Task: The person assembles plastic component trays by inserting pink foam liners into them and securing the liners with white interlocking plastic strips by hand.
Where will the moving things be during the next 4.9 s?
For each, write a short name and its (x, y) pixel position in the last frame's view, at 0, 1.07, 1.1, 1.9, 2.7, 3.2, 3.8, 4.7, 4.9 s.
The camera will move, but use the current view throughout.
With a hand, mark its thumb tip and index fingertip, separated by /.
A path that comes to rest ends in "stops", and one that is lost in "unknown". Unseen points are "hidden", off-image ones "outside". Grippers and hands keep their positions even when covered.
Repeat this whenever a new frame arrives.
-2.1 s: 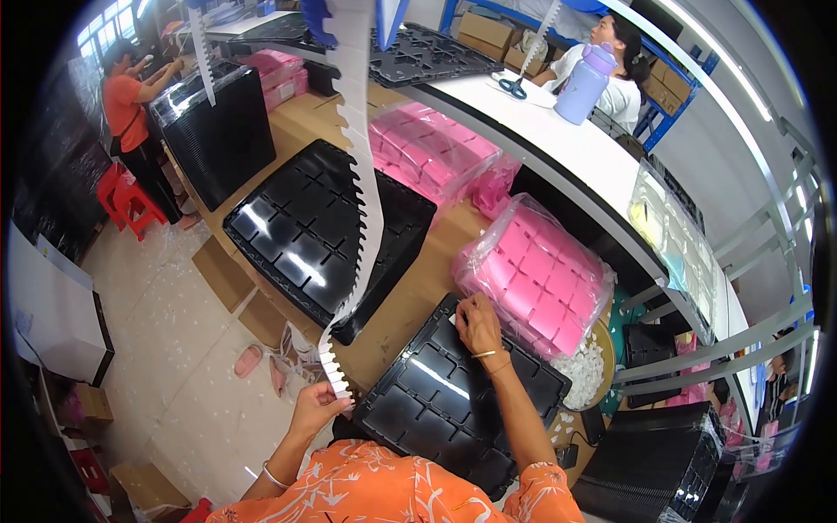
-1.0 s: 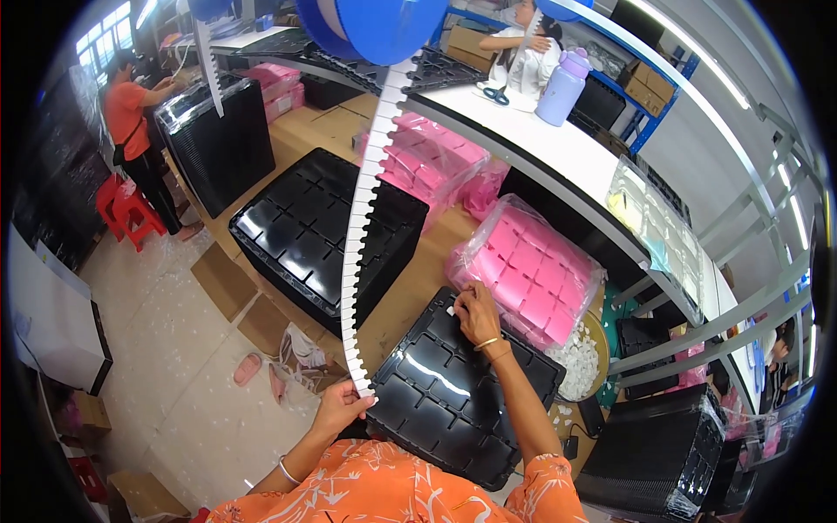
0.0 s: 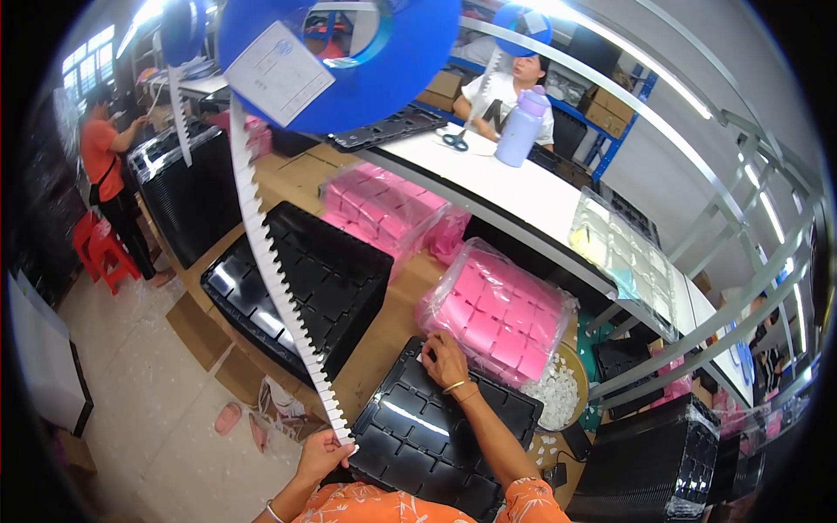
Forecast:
white notched strip: (271, 275) (289, 321) (288, 319) (326, 284) (290, 272) (283, 280) (308, 272) (299, 281) (278, 296)
left hand: (353, 447)/(350, 443) (328, 434)/(333, 442) (330, 438)/(333, 442) (355, 443)/(351, 441) (359, 444)/(354, 442) (359, 445)/(353, 444) (354, 442)/(351, 441) (342, 434)/(341, 432) (321, 431)/(319, 426)

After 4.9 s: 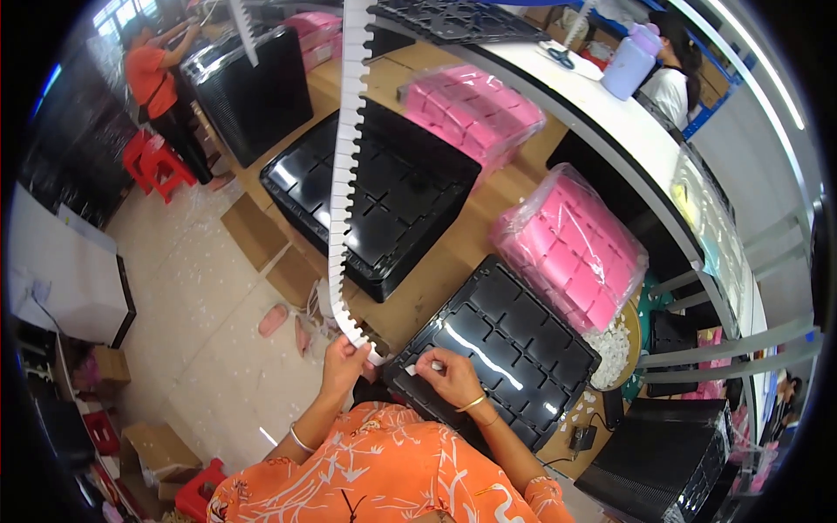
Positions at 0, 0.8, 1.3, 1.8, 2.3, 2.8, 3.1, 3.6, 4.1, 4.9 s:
white notched strip: (341, 196) (374, 209) (320, 207) (399, 188) (391, 173) (323, 172) (312, 174) (266, 164) (421, 192) (437, 222)
left hand: (369, 346)/(368, 341) (367, 353)/(366, 348) (374, 352)/(374, 347) (396, 360)/(394, 353) (404, 359)/(404, 353) (361, 345)/(358, 339) (330, 357)/(323, 355) (339, 359)/(337, 351) (393, 387)/(391, 370) (436, 393)/(433, 388)
right hand: (420, 368)/(422, 367) (418, 376)/(421, 373) (415, 379)/(416, 377) (424, 364)/(417, 357) (410, 363)/(409, 361) (451, 344)/(452, 341) (506, 324)/(508, 321) (578, 361)/(579, 358) (576, 355)/(577, 354) (455, 396)/(446, 392)

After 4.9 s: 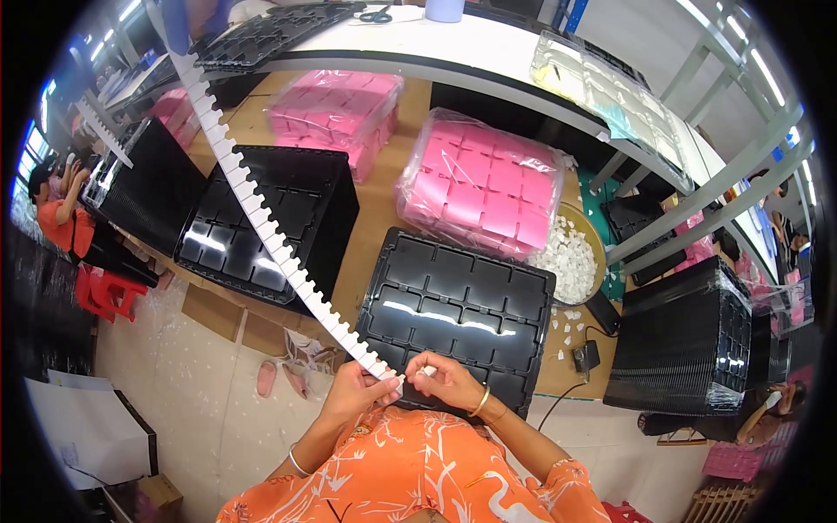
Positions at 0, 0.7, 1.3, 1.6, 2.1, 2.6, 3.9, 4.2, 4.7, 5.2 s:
white notched strip: (268, 233) (164, 298) (194, 277) (211, 257) (218, 204) stops
pink foam liner: hidden hidden hidden hidden hidden (483, 195) (456, 318) (458, 324) stops
left hand: (396, 380)/(392, 376) (298, 382)/(293, 379) (317, 369)/(314, 367) (306, 366)/(299, 361) (376, 283)/(378, 279) (423, 201)/(426, 190) (370, 346)/(378, 343) (373, 350)/(379, 346) (375, 355)/(382, 349) (403, 338)/(405, 305)
right hand: (415, 376)/(408, 375) (499, 408)/(500, 405) (503, 408)/(505, 404) (505, 414)/(505, 410) (579, 268)/(591, 250) (523, 243)/(528, 235) (507, 390)/(512, 387) (507, 397)/(511, 393) (506, 398)/(510, 394) (496, 381)/(511, 349)

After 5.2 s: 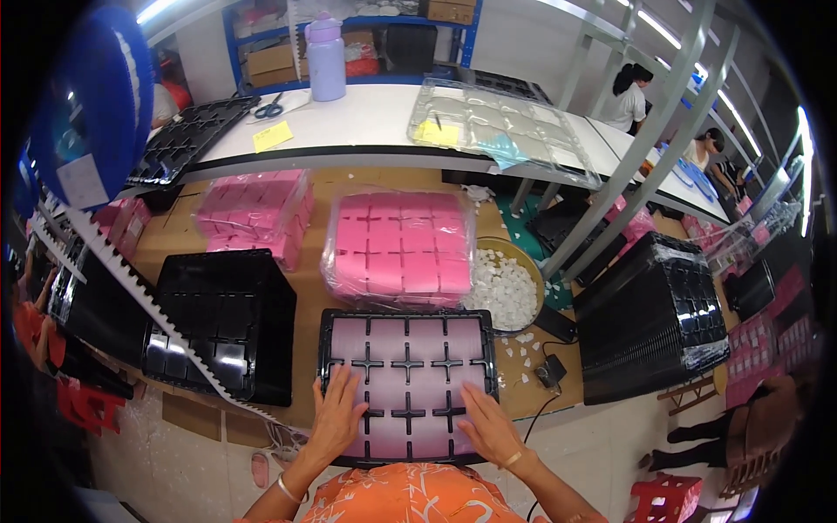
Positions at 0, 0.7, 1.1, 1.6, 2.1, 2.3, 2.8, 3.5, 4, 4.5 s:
black plastic tray: (408, 386) (408, 386) (409, 391) (402, 391) (356, 372) (157, 363) (156, 345) (206, 322) stops
pink foam liner: (408, 386) (407, 389) (409, 391) (405, 388) (360, 363) hidden hidden hidden hidden hidden
left hand: (362, 407)/(355, 377) (370, 402)/(352, 366) (344, 478)/(347, 451) (355, 472)/(354, 450) (255, 431)/(252, 423) (180, 468)/(174, 465) (181, 397)/(180, 397) (246, 377)/(218, 389) (307, 424)/(304, 419) (304, 413)/(300, 413)
right hand: (460, 422)/(464, 390) (454, 413)/(458, 378) (481, 471)/(468, 455) (492, 460)/(484, 452) (468, 445)/(492, 370) (390, 375)/(398, 322) (247, 331)/(231, 306) (267, 324)/(267, 307) (308, 391)/(295, 373) (317, 401)/(311, 394)

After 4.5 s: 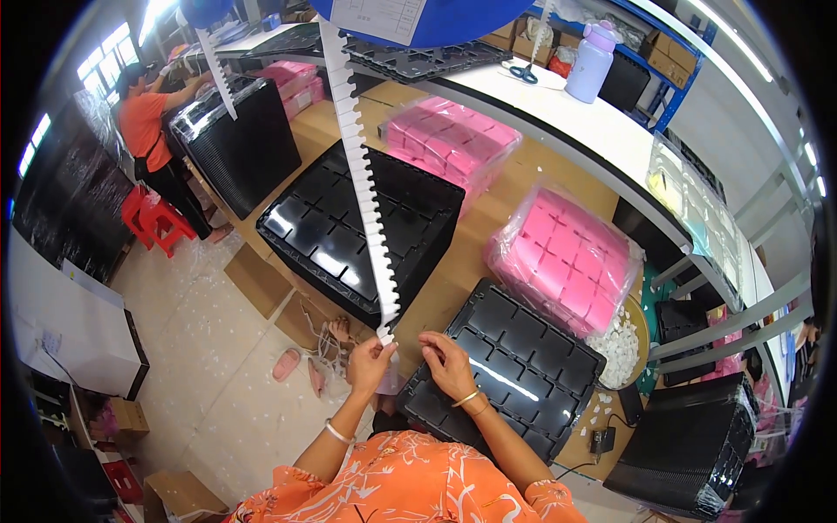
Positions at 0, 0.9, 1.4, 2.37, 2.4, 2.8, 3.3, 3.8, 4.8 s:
white notched strip: (365, 196) (323, 216) (343, 225) (348, 240) (340, 241) (281, 253) (343, 257) (335, 257) (410, 234)
left hand: (395, 349)/(390, 346) (352, 385)/(347, 386) (375, 402)/(369, 401) (372, 391)/(370, 391) (370, 391)/(368, 391) (364, 387)/(364, 386) (363, 392)/(362, 394) (370, 397)/(368, 396) (409, 376)/(413, 372)
right hand: (426, 348)/(422, 338) (498, 312)/(500, 309) (501, 298)/(503, 292) (405, 393)/(398, 390) (400, 394)/(396, 390) (379, 390)/(381, 385) (434, 403)/(435, 402) (429, 393)/(437, 392) (431, 388)/(433, 383)

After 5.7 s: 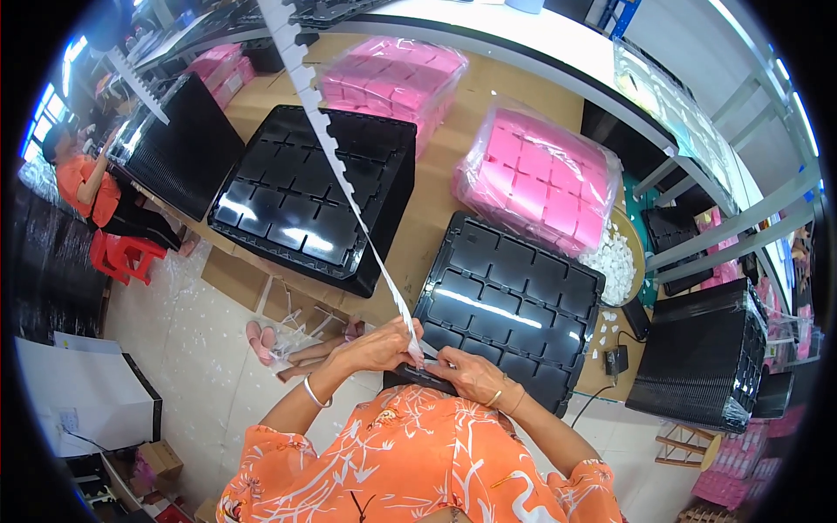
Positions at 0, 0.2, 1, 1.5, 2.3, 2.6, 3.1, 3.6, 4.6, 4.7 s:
white notched strip: (343, 180) (340, 189) (351, 197) (332, 203) (321, 184) (309, 195) (202, 219) (264, 229) (325, 192) (338, 190)
left hand: (412, 366)/(420, 362) (417, 365)/(424, 360) (413, 363)/(421, 355) (417, 358)/(418, 356) (420, 351)/(419, 346) (418, 345)/(418, 343) (301, 344)/(296, 333) (378, 387)/(378, 374) (448, 365)/(448, 363) (439, 354)/(440, 357)
right hand: (450, 377)/(428, 367) (442, 382)/(424, 370) (434, 357)/(426, 352) (449, 367)/(425, 362) (431, 352)/(433, 346) (477, 369)/(478, 365) (550, 400)/(551, 398) (548, 397)/(551, 395) (460, 366)/(462, 360) (463, 366)/(465, 361)

